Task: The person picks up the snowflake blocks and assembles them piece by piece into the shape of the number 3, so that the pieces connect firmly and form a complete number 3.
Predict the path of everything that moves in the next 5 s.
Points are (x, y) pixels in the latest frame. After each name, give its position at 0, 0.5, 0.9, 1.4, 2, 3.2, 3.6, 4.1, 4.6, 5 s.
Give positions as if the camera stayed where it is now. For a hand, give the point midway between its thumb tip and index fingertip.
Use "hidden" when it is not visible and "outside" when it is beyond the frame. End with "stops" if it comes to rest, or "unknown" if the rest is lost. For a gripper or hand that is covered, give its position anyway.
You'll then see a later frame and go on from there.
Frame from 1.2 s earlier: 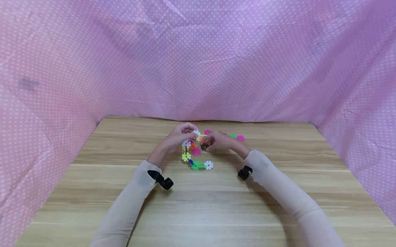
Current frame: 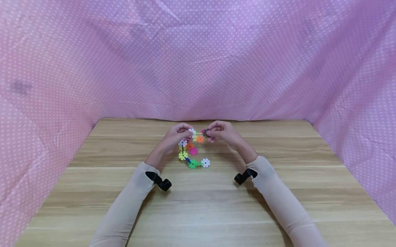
right hand: (206, 132) (205, 133) (205, 134) (204, 132) (204, 131) (205, 132) (204, 137) (201, 140) stops

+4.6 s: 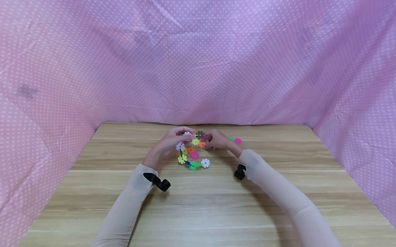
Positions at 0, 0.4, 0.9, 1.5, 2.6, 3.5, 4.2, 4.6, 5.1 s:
multicolored snowflake block chain: (181, 150) (181, 151) (180, 151) (180, 150) (181, 152) (179, 152) (171, 150) stops
brown snowflake block: (200, 135) (199, 136) (198, 135) (199, 134) (201, 136) (198, 136) (192, 136) stops
orange snowflake block: (202, 145) (205, 147) (207, 138) (207, 135) (207, 135) (205, 135) (198, 136) stops
left hand: (192, 135) (192, 135) (192, 134) (192, 134) (194, 135) (193, 135) (185, 135) stops
right hand: (202, 146) (204, 147) (206, 138) (208, 135) (207, 136) (205, 136) (200, 152) (193, 156) (194, 159)

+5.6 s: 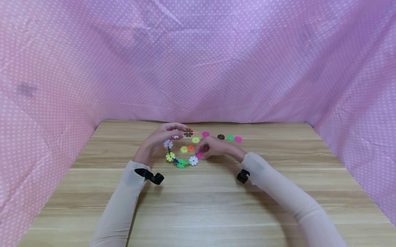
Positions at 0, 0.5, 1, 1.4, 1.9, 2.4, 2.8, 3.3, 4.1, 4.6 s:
multicolored snowflake block chain: (168, 147) (171, 148) (174, 149) (174, 149) (174, 150) (175, 150) (174, 152) (174, 152) (168, 150) (167, 149)
brown snowflake block: (188, 132) (191, 134) (193, 134) (194, 134) (194, 134) (195, 134) hidden hidden hidden (191, 142)
orange snowflake block: (196, 132) (199, 134) (200, 134) (200, 134) (201, 133) (201, 134) (199, 136) (200, 137) (196, 142) (197, 144)
pink snowflake block: (200, 156) (208, 143) (207, 134) (207, 134) (206, 133) (206, 134) (204, 136) (204, 137) (201, 144) (202, 147)
left hand: (183, 132) (185, 133) (187, 133) (188, 132) (188, 133) (190, 134) (194, 135) (194, 136) (192, 141) (189, 135)
right hand: (197, 158) (206, 142) (207, 132) (206, 133) (206, 131) (205, 132) (203, 134) (203, 134) (200, 142) (200, 147)

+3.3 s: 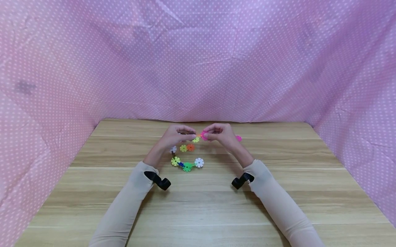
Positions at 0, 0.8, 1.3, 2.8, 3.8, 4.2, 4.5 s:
multicolored snowflake block chain: (174, 151) (167, 149) (167, 147) (170, 129) (173, 126) (174, 126) (176, 125)
orange snowflake block: (199, 136) (196, 141) (196, 143) (189, 146) (187, 150) stops
pink snowflake block: (204, 136) (201, 143) (201, 146) (191, 151) (187, 155) stops
left hand: (194, 135) (191, 140) (189, 133) (182, 142) stops
right hand: (203, 133) (200, 141) (200, 146) (190, 154) (188, 148) (188, 149) (192, 149)

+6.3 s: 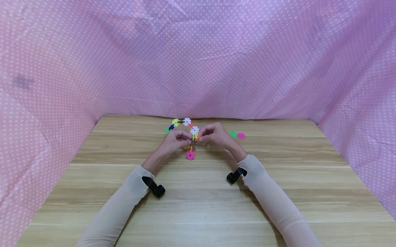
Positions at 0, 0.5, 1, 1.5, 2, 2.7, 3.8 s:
multicolored snowflake block chain: (187, 122) (188, 122) (188, 122) (187, 120) (186, 118) (185, 118) (170, 114)
brown snowflake block: (194, 143) (194, 143) (195, 143) (194, 141) (194, 138) (191, 139) (178, 135)
orange snowflake block: (192, 149) (192, 149) (192, 149) (191, 147) (192, 145) (189, 145) (177, 141)
pink snowflake block: (190, 155) (190, 155) (190, 155) (190, 154) (191, 152) (187, 151) (177, 147)
orange snowflake block: (199, 138) (199, 139) (199, 139) (198, 137) (199, 134) (196, 136) (184, 134)
left hand: (189, 141) (190, 140) (190, 140) (190, 139) (189, 136) (186, 137) (174, 134)
right hand: (197, 139) (198, 139) (198, 138) (197, 136) (196, 133) (194, 136) (182, 147)

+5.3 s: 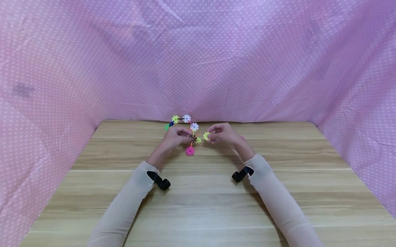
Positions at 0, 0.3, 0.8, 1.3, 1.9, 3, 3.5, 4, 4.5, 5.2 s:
multicolored snowflake block chain: (186, 119) (185, 120) (186, 120) (186, 119) (188, 119) (185, 121) (186, 130) (178, 153) (176, 153) (170, 150)
brown snowflake block: (194, 139) (192, 140) (194, 140) (194, 140) (195, 140) (197, 140) (198, 145) (201, 155) (200, 154) (192, 152)
orange snowflake block: (191, 145) (190, 146) (191, 146) (192, 146) (193, 146) (197, 146) (201, 152) (206, 159) (205, 158) (197, 157)
pink snowflake block: (190, 151) (189, 153) (190, 153) (191, 153) (191, 152) (196, 152) (203, 158) (210, 163) (209, 162) (201, 161)
orange snowflake block: hidden hidden hidden (199, 137) (200, 136) (202, 136) (201, 142) (200, 149) (199, 148) (192, 146)
yellow snowflake block: (207, 137) (205, 133) (204, 132) (204, 133) (204, 133) (204, 131) (204, 134) (198, 142) (197, 142) (192, 140)
right hand: (206, 136) (205, 133) (205, 131) (205, 132) (205, 132) (205, 130) (204, 134) (199, 140) (198, 139) (201, 139)

